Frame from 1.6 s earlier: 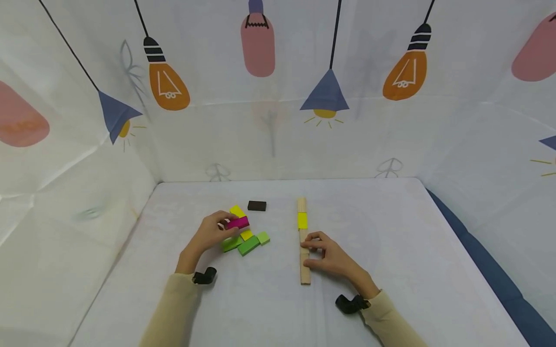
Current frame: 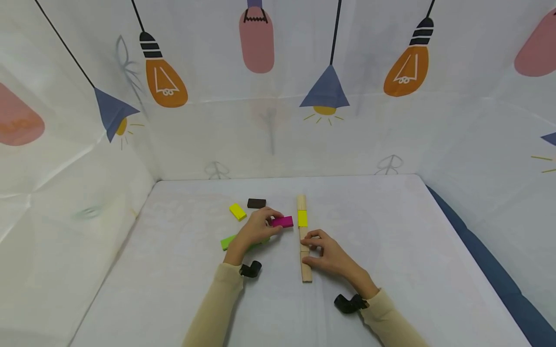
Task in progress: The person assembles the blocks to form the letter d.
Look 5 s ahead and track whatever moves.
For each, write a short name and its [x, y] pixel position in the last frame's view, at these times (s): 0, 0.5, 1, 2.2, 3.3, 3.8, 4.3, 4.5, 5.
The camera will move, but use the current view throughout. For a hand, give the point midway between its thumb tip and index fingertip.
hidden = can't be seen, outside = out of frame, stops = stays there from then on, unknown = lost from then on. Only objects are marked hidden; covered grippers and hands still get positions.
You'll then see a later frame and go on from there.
left hand: [283, 226] [285, 227] [288, 230] [289, 228] [290, 228] [290, 228] [269, 222] [261, 225] [254, 235]

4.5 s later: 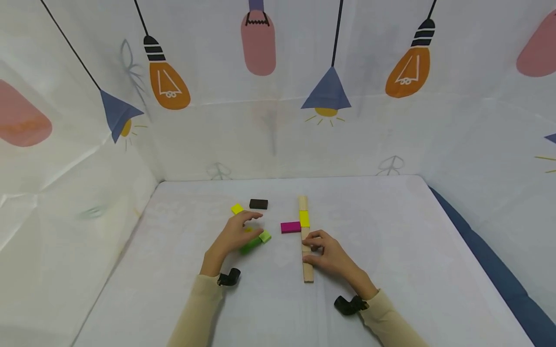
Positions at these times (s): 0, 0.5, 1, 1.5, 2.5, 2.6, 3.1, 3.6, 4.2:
green rectangular block: [251, 246] [251, 246] [252, 243] [251, 247] [239, 248] [239, 247] [244, 245] [246, 245] [264, 232]
small yellow square block: [247, 233] [247, 233] [247, 233] [248, 232] [227, 234] stops
small light green square block: [265, 236] [265, 236] [265, 236] [257, 233] [235, 228] stops
left hand: [262, 225] [256, 235] [263, 240] [258, 236] [243, 250] [242, 249] [244, 249] [245, 251] [263, 236]

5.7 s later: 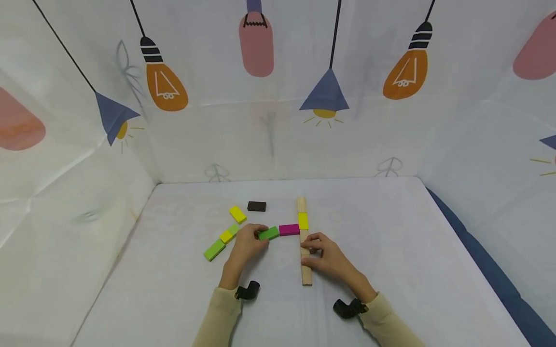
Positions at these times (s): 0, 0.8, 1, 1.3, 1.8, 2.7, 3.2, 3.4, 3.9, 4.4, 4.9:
light green rectangular block: [214, 250] [214, 250] [214, 250] [214, 250] [214, 250] [213, 250] [213, 250] [214, 250] [220, 248] [234, 247] [245, 247]
left hand: [268, 238] [268, 235] [262, 232] [240, 230] [216, 243] [213, 251] [213, 252] [214, 251] [221, 249] [234, 249] [247, 249]

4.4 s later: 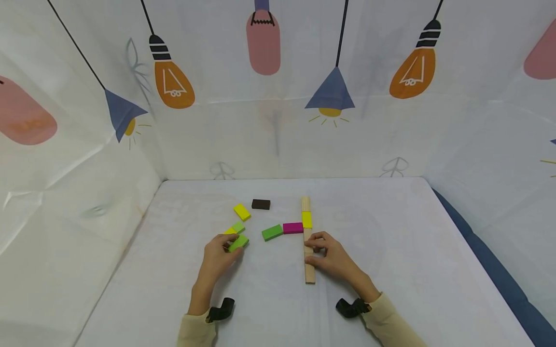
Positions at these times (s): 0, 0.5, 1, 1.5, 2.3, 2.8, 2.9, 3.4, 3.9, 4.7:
light green rectangular block: [239, 244] [250, 244] [254, 244] stops
left hand: [239, 246] [251, 247] [255, 246] [256, 246] [255, 246] [251, 240] [249, 237] [246, 225] [240, 216] [239, 215]

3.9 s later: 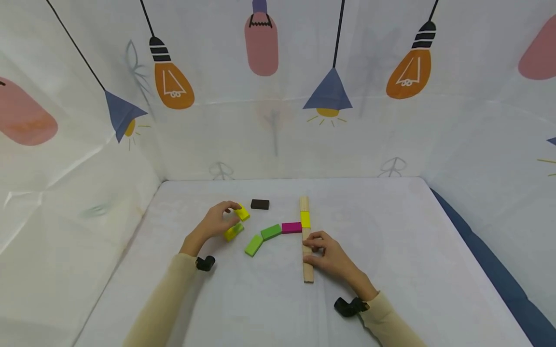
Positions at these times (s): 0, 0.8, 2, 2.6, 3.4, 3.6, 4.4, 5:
yellow rectangular block: [242, 212] [240, 214] [236, 217] [226, 218] [228, 226] [229, 232] [233, 254] [237, 262]
left hand: [239, 216] [238, 214] [232, 218] [221, 221] [224, 231] [225, 239] [230, 262] [239, 261]

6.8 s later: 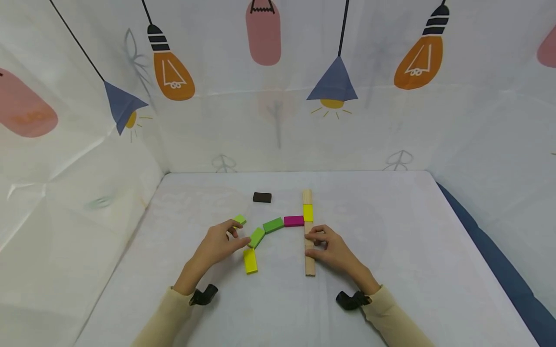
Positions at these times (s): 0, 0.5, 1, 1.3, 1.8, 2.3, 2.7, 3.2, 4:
left hand: [245, 238] [248, 217] [254, 207] [255, 204] [260, 197] [264, 193] [267, 193] [269, 199] [268, 204]

